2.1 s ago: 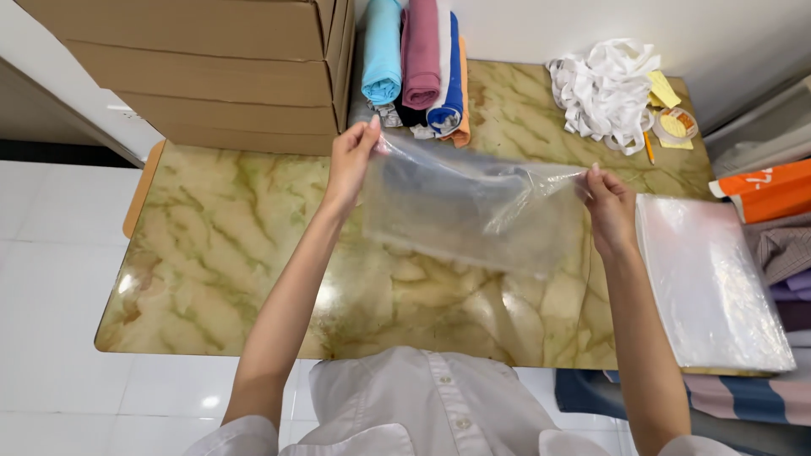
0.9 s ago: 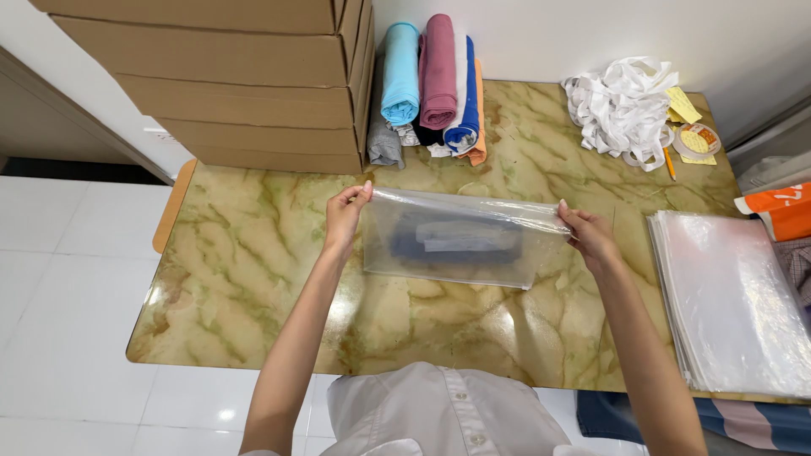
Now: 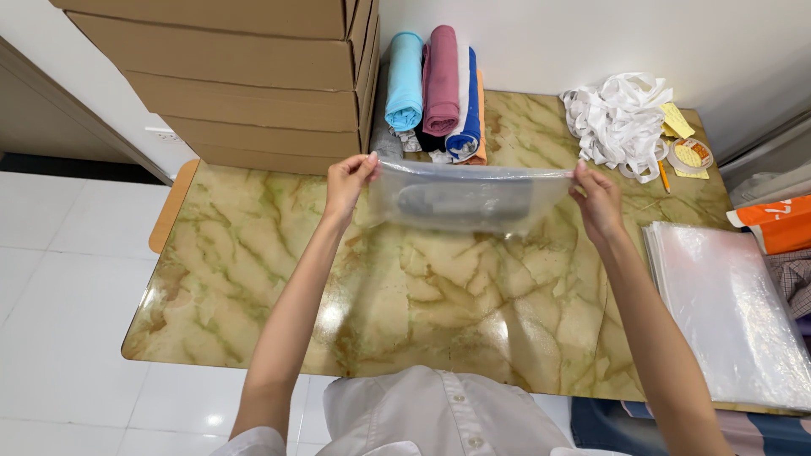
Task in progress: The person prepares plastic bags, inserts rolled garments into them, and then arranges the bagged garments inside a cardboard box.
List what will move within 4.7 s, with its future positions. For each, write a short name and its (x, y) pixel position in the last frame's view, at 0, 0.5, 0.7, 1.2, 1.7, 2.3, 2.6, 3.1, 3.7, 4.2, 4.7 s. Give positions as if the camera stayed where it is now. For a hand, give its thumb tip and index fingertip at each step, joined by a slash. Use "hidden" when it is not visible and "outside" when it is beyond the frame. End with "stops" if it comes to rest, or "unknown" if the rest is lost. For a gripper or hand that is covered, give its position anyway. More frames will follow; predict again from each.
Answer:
clear plastic bag with rolled navy garment: (466, 198) (456, 251) (455, 251) (455, 257) (454, 254) (452, 246) (450, 242) (450, 242) (448, 240) (449, 235) (445, 241)
left hand: (376, 154)/(379, 159) (374, 283)/(371, 282) (386, 260)/(378, 263) (381, 260)/(380, 267) (398, 228)/(377, 225) (442, 192)/(435, 189) (444, 199)/(436, 192) (440, 206)/(437, 207) (446, 196)/(441, 206) (449, 188)/(443, 199) (451, 192)/(448, 198)
right hand: (577, 161)/(571, 172) (537, 289)/(531, 297) (524, 268)/(526, 282) (518, 269)/(521, 276) (530, 239)/(543, 231) (465, 202)/(469, 207) (466, 206)/(466, 209) (465, 208)/(465, 209) (455, 202)/(455, 205) (457, 195)/(458, 206) (454, 206)/(456, 194)

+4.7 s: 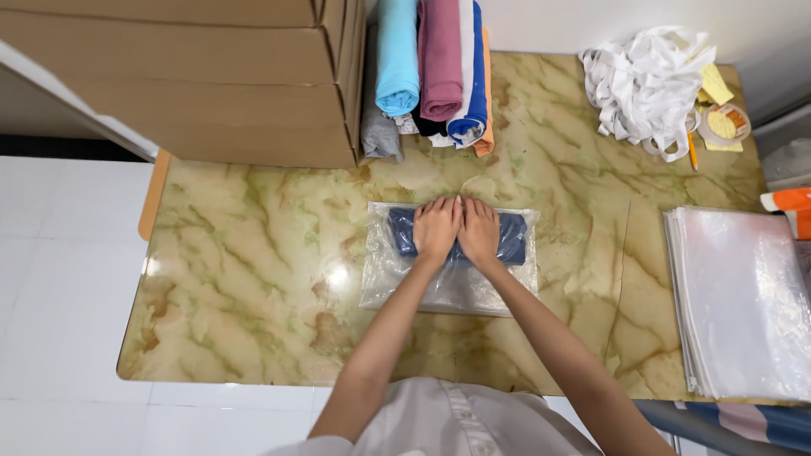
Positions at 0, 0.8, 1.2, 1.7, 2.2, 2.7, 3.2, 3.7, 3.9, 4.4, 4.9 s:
left hand: (456, 200)/(453, 204) (389, 219)/(388, 234) (372, 220)/(374, 231) (364, 238)/(370, 250) (368, 259)/(372, 267) (379, 210)/(380, 218) (366, 217)/(369, 223) (383, 237)/(385, 242) (392, 238)/(395, 239) (382, 243)/(386, 242) (373, 228)/(374, 240)
right hand: (460, 211)/(462, 197) (524, 221)/(520, 235) (535, 229)/(531, 244) (527, 236)/(525, 257) (532, 244)/(530, 261) (528, 220)/(525, 230) (537, 228)/(527, 242) (529, 240)/(524, 248) (526, 246)/(522, 248) (524, 247)/(520, 254) (528, 235)/(526, 249)

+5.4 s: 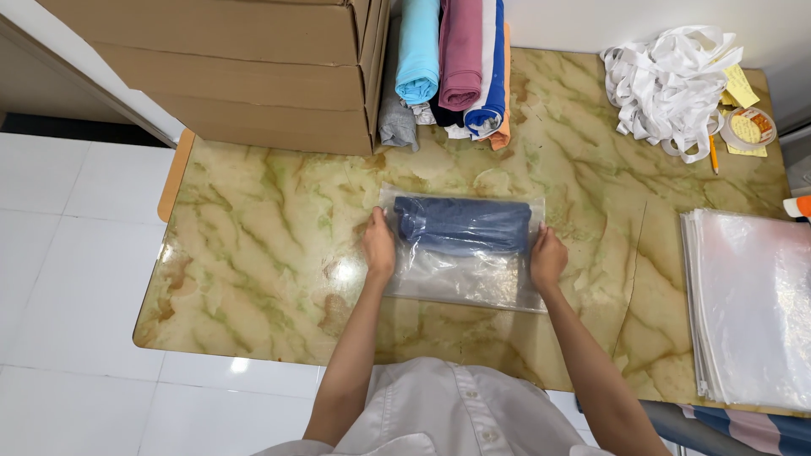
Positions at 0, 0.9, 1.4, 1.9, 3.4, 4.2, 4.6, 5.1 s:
clear plastic bag with rolled navy garment: (463, 246) (459, 238) (459, 240) (459, 240) (326, 202) (308, 196) stops
left hand: (382, 229)/(384, 218) (459, 180)/(452, 184) (456, 191)/(453, 191) (412, 196)/(378, 209) (266, 159)/(254, 164) (397, 172)/(391, 163) (543, 203)/(546, 199) (550, 221)/(553, 222)
right hand: (541, 226)/(539, 243) (461, 193)/(468, 195) (463, 201)/(465, 196) (526, 215)/(549, 228) (373, 194)/(391, 185) (614, 240)/(620, 235) (691, 312)/(711, 301) (721, 316)/(723, 305)

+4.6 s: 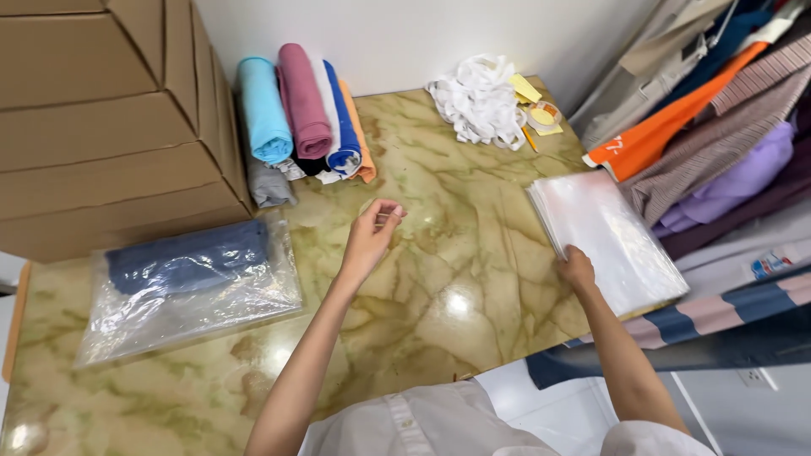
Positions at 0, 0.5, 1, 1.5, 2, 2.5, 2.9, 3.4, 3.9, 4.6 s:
clear plastic zip bag: (606, 241) (610, 241) (587, 225) (381, 264) (409, 269) (368, 285) (363, 290) (374, 287) (369, 299) (359, 299)
clear plastic bag: hidden hidden (601, 235) (437, 283) (403, 285) (260, 327) (253, 314) stops
left hand: (397, 210)/(400, 207) (407, 223)/(412, 222) (405, 233)/(410, 233) (335, 250)/(351, 259) (340, 250)/(329, 252) (278, 268)/(257, 261) (342, 285)/(321, 262) (349, 290)/(332, 267) (341, 251)/(338, 256) (338, 245)/(336, 248)
right hand: (557, 259)/(566, 245) (575, 254)/(573, 245) (534, 232)/(537, 211) (387, 246)/(378, 234) (475, 231)/(464, 233) (405, 257)/(416, 251) (412, 260)/(411, 264) (420, 280)/(420, 260) (393, 280)/(381, 267) (341, 262)/(339, 244)

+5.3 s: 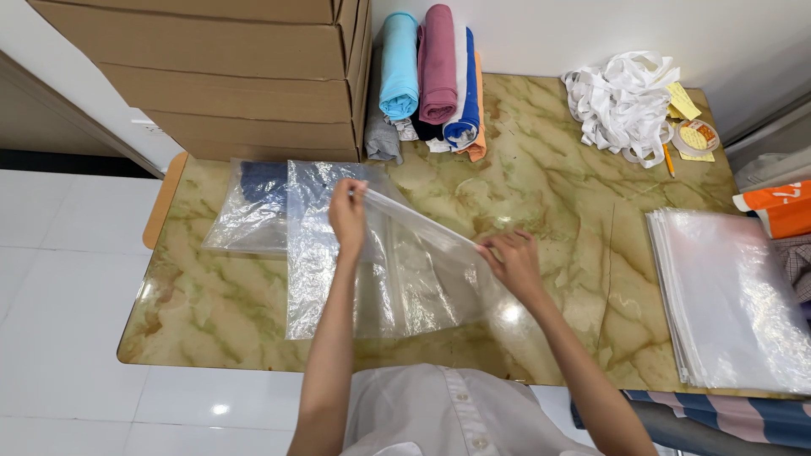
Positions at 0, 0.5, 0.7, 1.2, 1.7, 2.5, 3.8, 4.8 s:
clear plastic zip bag: (435, 266) (428, 255) (429, 253) (434, 247) (435, 241) (402, 218) (421, 230) (423, 249)
rolled pink garment: (437, 63) (437, 63) (437, 63) (437, 63) (437, 63) (442, 63) (567, 241) (540, 246)
left hand: (365, 184)/(364, 188) (334, 180)/(336, 186) (372, 186)/(341, 185) (455, 229)/(455, 229) (435, 223)/(441, 229) (399, 201)/(390, 199) (430, 217)/(425, 214) (434, 227)/(429, 224)
right hand: (476, 248)/(481, 247) (508, 262)/(510, 262) (499, 259)/(503, 262) (464, 241)/(463, 232) (459, 233)/(454, 223) (440, 84)/(462, 88) (555, 242)/(569, 258) (533, 257)/(546, 234)

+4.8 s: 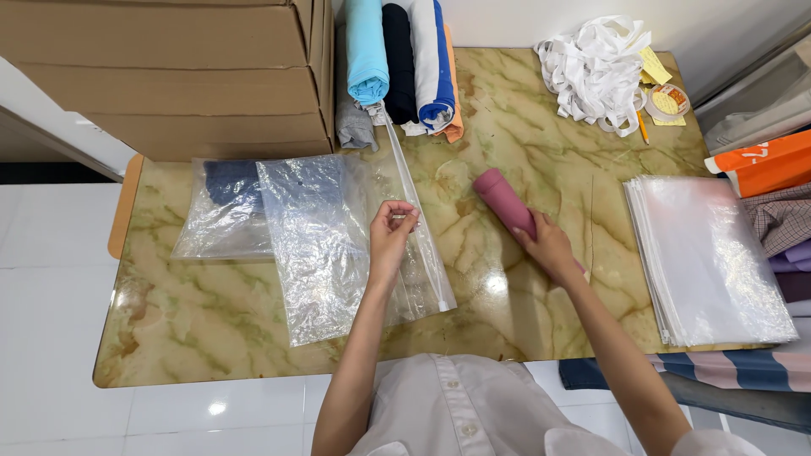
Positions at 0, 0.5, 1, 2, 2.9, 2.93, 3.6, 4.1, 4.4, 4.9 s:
clear plastic zip bag: (405, 234) (407, 234) (408, 233) (454, 234) (442, 236) (442, 235) (440, 248) (443, 245) (434, 239) (431, 233)
rolled pink garment: (522, 220) (516, 230) (514, 232) (564, 235) (531, 257) (533, 253) (511, 257) (471, 239) (450, 223) (447, 214)
left hand: (415, 210)/(410, 208) (418, 212)/(414, 210) (422, 214)/(417, 211) (500, 233)/(497, 232) (491, 235)/(489, 242) (490, 235)/(489, 242) (485, 229)/(484, 236) (503, 228)/(500, 234) (498, 236)/(494, 242) (488, 274)/(478, 273)
right hand: (516, 232)/(527, 208) (497, 233)/(530, 220) (492, 230)/(511, 232) (548, 232)/(541, 239) (508, 254)/(519, 245) (510, 249)/(522, 243) (490, 262)/(505, 231) (478, 244)/(472, 236) (465, 216)/(455, 215) (432, 203)/(438, 212)

